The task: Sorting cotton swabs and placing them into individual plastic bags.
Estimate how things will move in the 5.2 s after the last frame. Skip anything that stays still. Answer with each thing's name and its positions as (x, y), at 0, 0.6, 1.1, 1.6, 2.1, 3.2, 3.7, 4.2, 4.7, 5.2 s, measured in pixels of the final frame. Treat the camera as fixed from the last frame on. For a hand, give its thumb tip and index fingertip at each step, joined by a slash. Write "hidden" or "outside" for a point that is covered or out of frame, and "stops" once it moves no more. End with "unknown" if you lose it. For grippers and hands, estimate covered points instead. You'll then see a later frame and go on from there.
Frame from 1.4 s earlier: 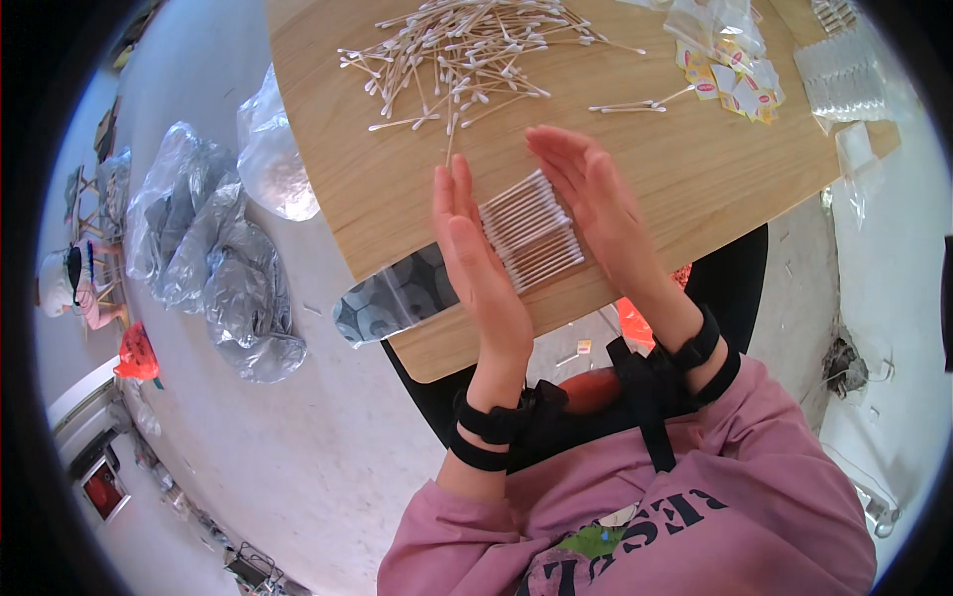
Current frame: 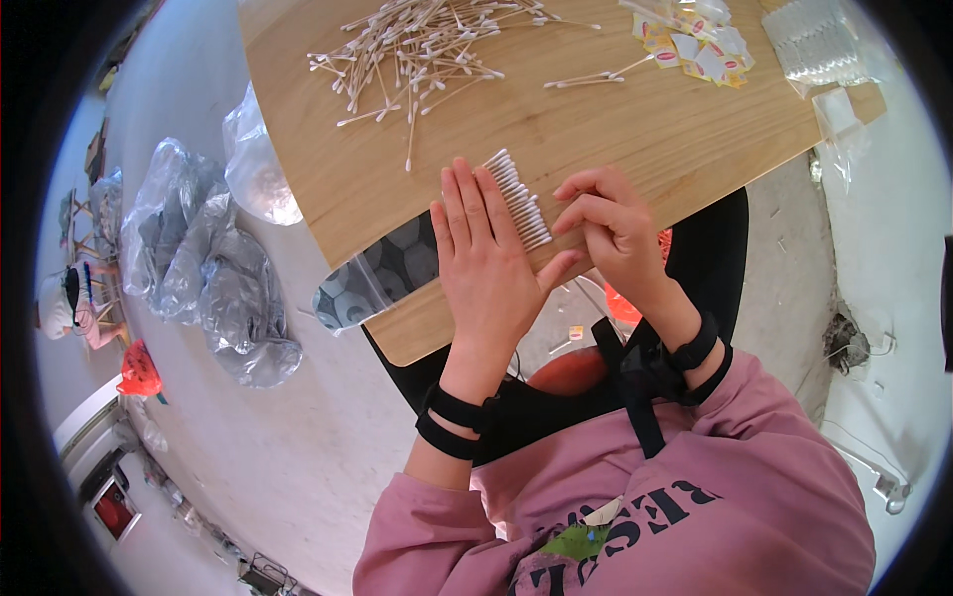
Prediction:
larger row of cotton swabs: (527, 223) (527, 225) (528, 225) (529, 228) (531, 229) (529, 231) (530, 230) (501, 232) (501, 232) (514, 225)
smaller row of cotton swabs: (499, 173) (501, 172) hidden hidden hidden (500, 175) (482, 165) (478, 138) stops
right hand: (585, 220)/(570, 225) (577, 216)/(569, 225) (574, 212)/(561, 219) (575, 207)/(554, 207) (573, 201)/(554, 199) (556, 180)/(543, 187) (524, 173)/(519, 165) (584, 163)/(556, 138) (576, 156)/(558, 117) (542, 240)/(543, 238)

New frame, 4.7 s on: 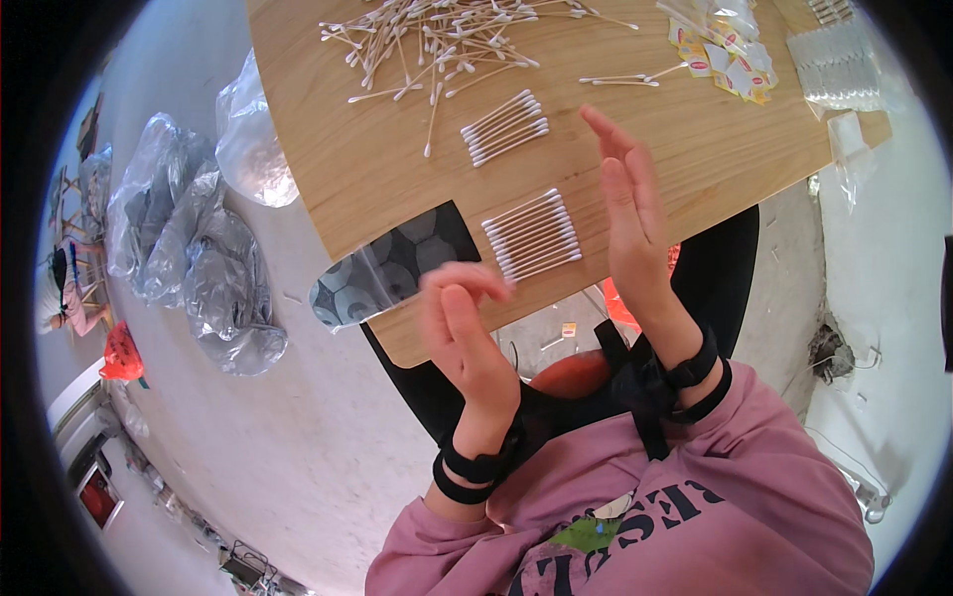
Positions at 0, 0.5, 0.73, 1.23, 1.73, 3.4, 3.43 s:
single cotton swab: hidden (543, 246) (544, 246) (764, 238) (778, 269) (770, 284) (767, 286)
left hand: (455, 299)/(482, 265) (591, 301)/(504, 219) (594, 294)/(503, 216) (463, 235)/(465, 186) (487, 232)/(482, 230) (492, 184)/(508, 146) (493, 184)/(509, 146)
right hand: (610, 159)/(590, 116) (561, 242)/(564, 240) (561, 240)/(566, 236) (772, 250)/(780, 246) (780, 281)/(780, 272) (771, 277)/(765, 270) (769, 280)/(763, 273)

